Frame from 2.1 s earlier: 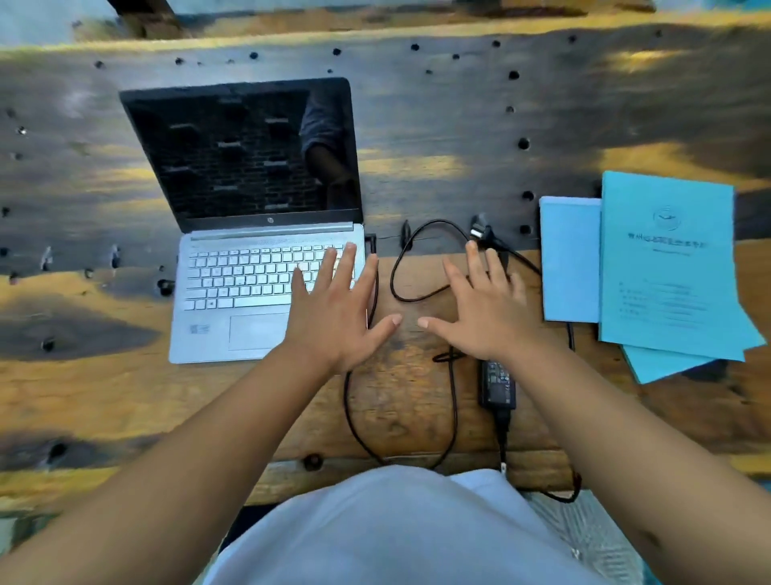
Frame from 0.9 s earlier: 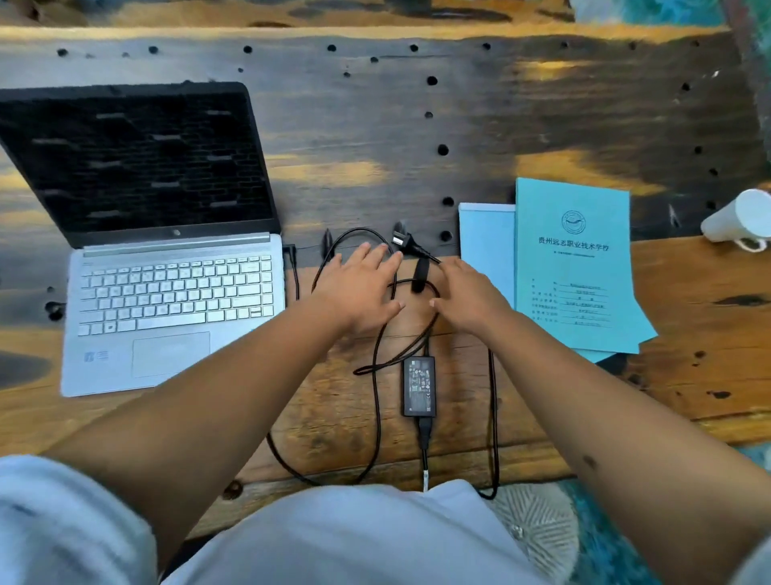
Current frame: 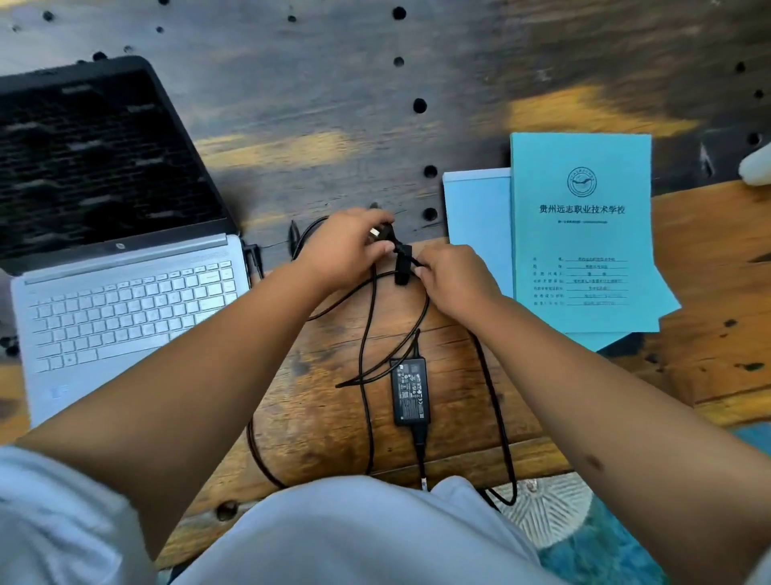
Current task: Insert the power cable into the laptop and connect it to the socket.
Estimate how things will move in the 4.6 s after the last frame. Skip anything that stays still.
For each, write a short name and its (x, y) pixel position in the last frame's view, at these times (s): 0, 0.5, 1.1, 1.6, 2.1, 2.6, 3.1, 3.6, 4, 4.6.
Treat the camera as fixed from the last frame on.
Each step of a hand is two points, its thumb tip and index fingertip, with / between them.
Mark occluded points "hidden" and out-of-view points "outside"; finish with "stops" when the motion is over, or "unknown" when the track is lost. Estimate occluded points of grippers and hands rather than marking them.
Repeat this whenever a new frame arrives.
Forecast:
black power plug with cord: (384, 233) (390, 289) (385, 508) outside outside outside outside (451, 523) (440, 490) (436, 485)
white power strip: hidden hidden hidden (452, 530) (452, 530) (452, 530) (452, 530) (452, 530) (452, 530) (445, 507)
left hand: (391, 241)/(392, 214) (392, 294)/(383, 273) (391, 521)/(399, 512) outside outside outside outside (444, 519)/(442, 526) (432, 485)/(430, 487) (429, 482)/(426, 483)
right hand: (418, 265)/(419, 266) (414, 350)/(412, 355) (378, 557)/outside outside outside outside outside (437, 522)/(432, 525) (428, 490)/(424, 493) (433, 494)/(449, 491)

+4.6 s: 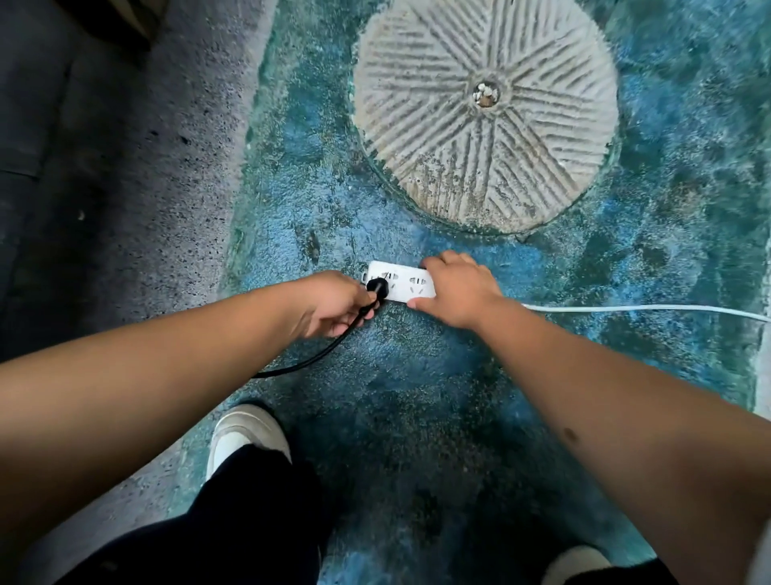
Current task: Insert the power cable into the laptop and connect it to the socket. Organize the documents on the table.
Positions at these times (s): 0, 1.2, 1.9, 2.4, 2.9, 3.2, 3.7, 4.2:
black power plug with cord: (377, 288) (395, 298) (399, 287) (397, 290) (395, 300) (396, 298) (398, 290) (398, 290)
white power strip: (422, 285) (443, 306) (446, 296) (444, 303) (438, 312) (430, 312) (442, 303) (442, 303)
left hand: (368, 302)/(370, 310) (390, 309)/(396, 314) (398, 295)/(403, 309) (394, 296)/(401, 308) (394, 302)/(394, 317) (402, 309)/(385, 314) (437, 305)/(417, 232) (699, 454)/(506, 159)
right hand: (407, 304)/(424, 269) (419, 288)/(428, 290) (426, 283)/(439, 284) (420, 288)/(441, 291) (416, 295)/(430, 305) (413, 289)/(415, 290) (438, 303)/(461, 245) (669, 429)/(657, 222)

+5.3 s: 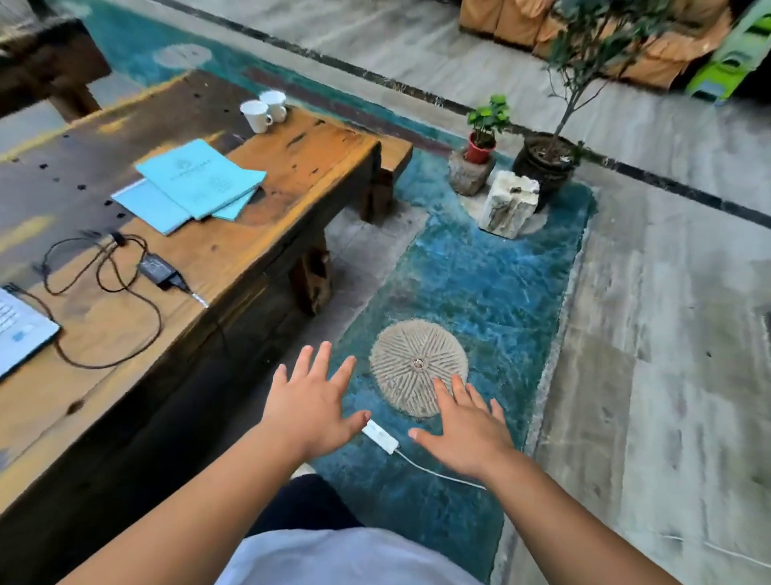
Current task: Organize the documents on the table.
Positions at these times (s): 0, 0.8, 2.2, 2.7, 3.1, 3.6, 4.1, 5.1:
teal booklet: (199, 176) (199, 176) (199, 176) (199, 176) (199, 174) (209, 174) (226, 175) (221, 135)
light blue booklet: (149, 206) (149, 206) (149, 206) (149, 206) (149, 206) (149, 206) (162, 200) (146, 165)
left hand: (372, 410)/(353, 352) (268, 305)/(245, 272) (273, 180)/(239, 184) (211, 186)/(192, 195) (195, 195)/(192, 210) (209, 202)/(215, 204) (167, 192)/(168, 199) (120, 167)/(121, 163)
right hand: (408, 428)/(435, 373) (308, 306)/(319, 268) (295, 182)/(275, 168) (247, 181)/(247, 174) (240, 179)/(250, 177) (240, 171)/(245, 175) (248, 165)/(245, 170) (239, 126)/(234, 133)

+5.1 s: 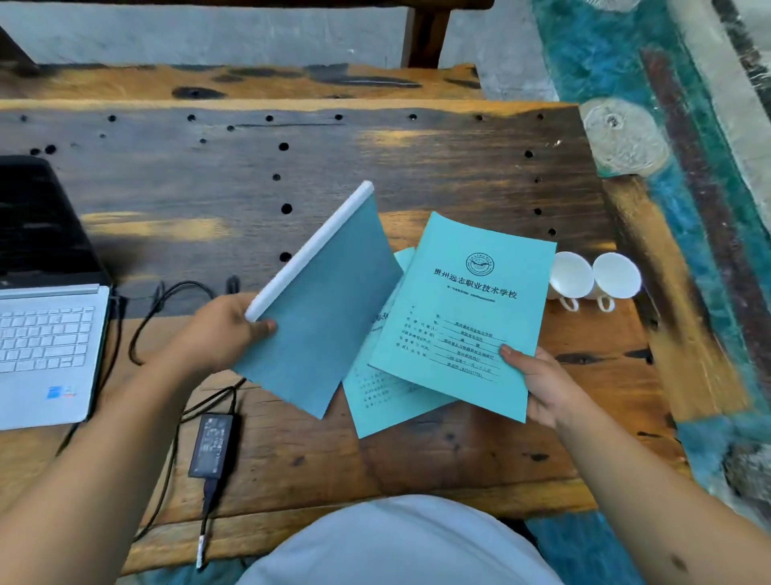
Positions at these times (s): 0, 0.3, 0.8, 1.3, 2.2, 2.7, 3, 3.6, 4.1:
teal booklet: (466, 314) (475, 329) (452, 351) (431, 343) (433, 352) (409, 372) (405, 367) (408, 385) (395, 382)
light blue booklet: (325, 304) (308, 319) (333, 348) (340, 355) (332, 358) (392, 298) (371, 289) (397, 291) (410, 285)
left hand: (270, 326)/(276, 322) (316, 374)/(322, 348) (346, 389)/(337, 372) (298, 391)/(289, 379) (286, 377)/(309, 351) (348, 280)/(379, 276) (358, 308)/(337, 268) (349, 362)/(308, 321) (337, 333)/(294, 315)
right hand: (496, 350)/(483, 336) (507, 371)/(493, 351) (486, 386)/(473, 371) (462, 368)/(454, 357) (475, 385)/(468, 356) (465, 335)/(439, 322) (442, 326)/(433, 295) (443, 354)/(463, 327) (432, 372)/(446, 360)

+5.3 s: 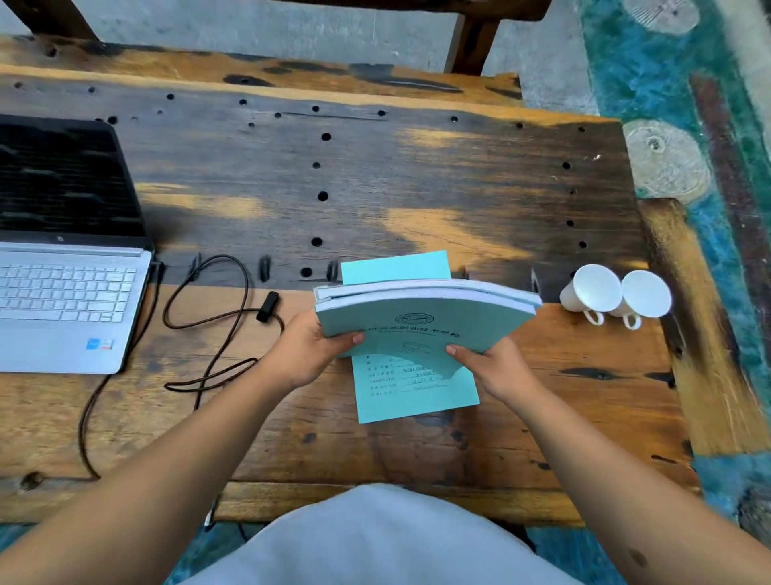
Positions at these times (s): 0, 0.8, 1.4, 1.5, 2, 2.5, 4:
teal booklet: (424, 328) (334, 371) (332, 376) (332, 376) (335, 374) (336, 371) (347, 338)
light blue booklet: (424, 289) hidden hidden hidden hidden hidden (346, 306)
teal booklet: (412, 384) (417, 331) (417, 331) (418, 331) (419, 330) (457, 303) (351, 294)
left hand: (359, 335)/(366, 310) (301, 358)/(304, 348) (296, 356)/(292, 353) (295, 356)/(290, 353) (296, 355)/(293, 352) (301, 358)/(307, 352) (271, 347)/(276, 319)
right hand: (448, 349)/(448, 329) (444, 350)/(466, 337) (436, 341)/(454, 335) (436, 337)/(455, 331) (435, 341)/(437, 336) (491, 319)/(482, 313) (381, 356)/(384, 329)

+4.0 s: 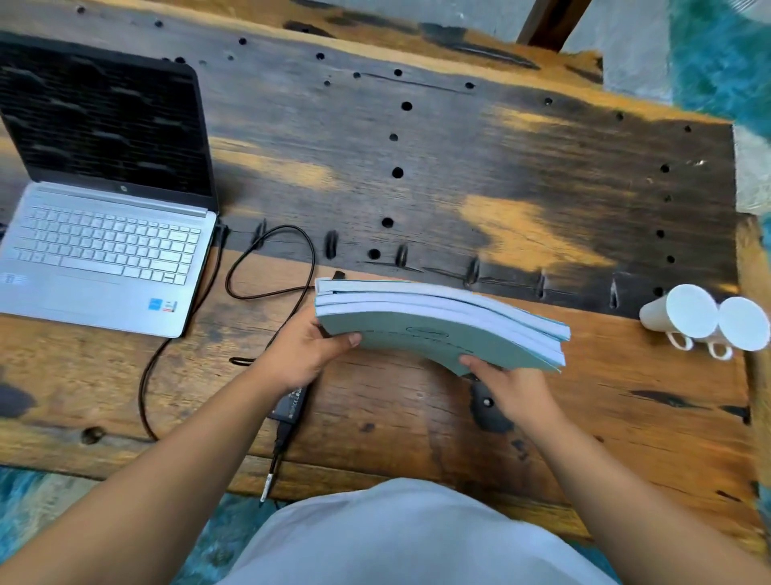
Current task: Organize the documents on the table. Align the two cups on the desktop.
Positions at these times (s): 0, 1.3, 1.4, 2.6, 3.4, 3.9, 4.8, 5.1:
teal booklet: (434, 338) (392, 292) stops
left hand: (354, 338)/(361, 308) (344, 289)/(334, 269) (342, 288)/(336, 268) (379, 377)/(353, 308) (494, 501)/(483, 402) outside/(718, 572) outside outside/(754, 445)
right hand: (465, 360)/(471, 332) (422, 300)/(433, 293) (422, 299)/(436, 293) (433, 387)/(473, 321) (543, 525)/(604, 457) outside outside outside

